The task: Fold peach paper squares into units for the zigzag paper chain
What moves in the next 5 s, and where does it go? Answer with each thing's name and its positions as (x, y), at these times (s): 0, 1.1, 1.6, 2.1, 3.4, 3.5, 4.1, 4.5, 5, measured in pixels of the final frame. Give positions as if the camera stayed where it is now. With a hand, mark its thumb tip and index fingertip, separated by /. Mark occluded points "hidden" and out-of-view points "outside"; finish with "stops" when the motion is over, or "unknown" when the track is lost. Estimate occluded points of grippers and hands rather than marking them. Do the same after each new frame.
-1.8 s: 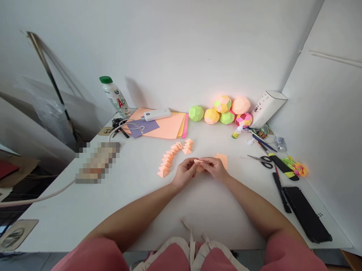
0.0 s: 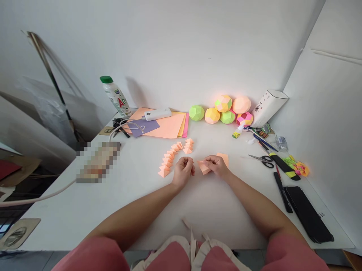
left hand: (193, 160)/(193, 163) (197, 165)/(195, 169) (197, 163)/(195, 167) (197, 161)/(196, 160) (199, 165)/(199, 157) (200, 165)/(199, 158) (201, 165)/(203, 167) stops

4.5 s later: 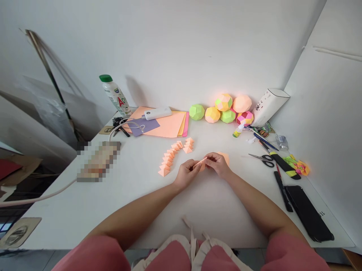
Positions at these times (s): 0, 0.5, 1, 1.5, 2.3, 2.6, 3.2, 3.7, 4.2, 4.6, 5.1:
left hand: (202, 164)/(204, 167) (202, 165)/(203, 169) (202, 165)/(204, 167) (202, 165)/(202, 168) (200, 162)/(199, 166) (199, 162)/(198, 166) (200, 164)/(198, 167) (196, 162)/(196, 164) (200, 165)/(199, 167) (199, 165)/(198, 168) (196, 164)/(195, 167)

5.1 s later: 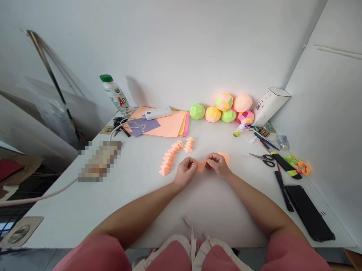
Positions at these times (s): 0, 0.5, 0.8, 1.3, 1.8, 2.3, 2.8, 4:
left hand: (197, 164)/(195, 167) (200, 164)/(198, 166) (198, 161)/(197, 163) (197, 160)/(197, 158) stops
right hand: (208, 161)/(208, 162) (204, 162)/(204, 164) (204, 161)/(204, 161) (204, 161)/(203, 157) (205, 159)/(205, 163) stops

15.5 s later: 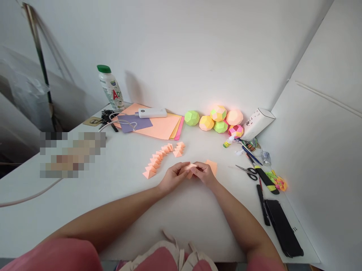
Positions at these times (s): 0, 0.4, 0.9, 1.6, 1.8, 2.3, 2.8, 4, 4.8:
left hand: (190, 171)/(190, 164) (189, 170)/(190, 164) (189, 170)/(193, 173) (191, 169)/(197, 168) (190, 169)/(196, 169) (192, 171)/(195, 173) (191, 171)/(195, 171) (191, 171)/(192, 173) (189, 168)/(188, 172)
right hand: (192, 168)/(192, 172) (193, 168)/(191, 173) (194, 167)/(194, 165) (193, 168)/(192, 166) (193, 168)/(192, 167) (194, 168)/(193, 168) (195, 167)/(194, 167) (198, 162)/(195, 166) (192, 168)/(191, 169)

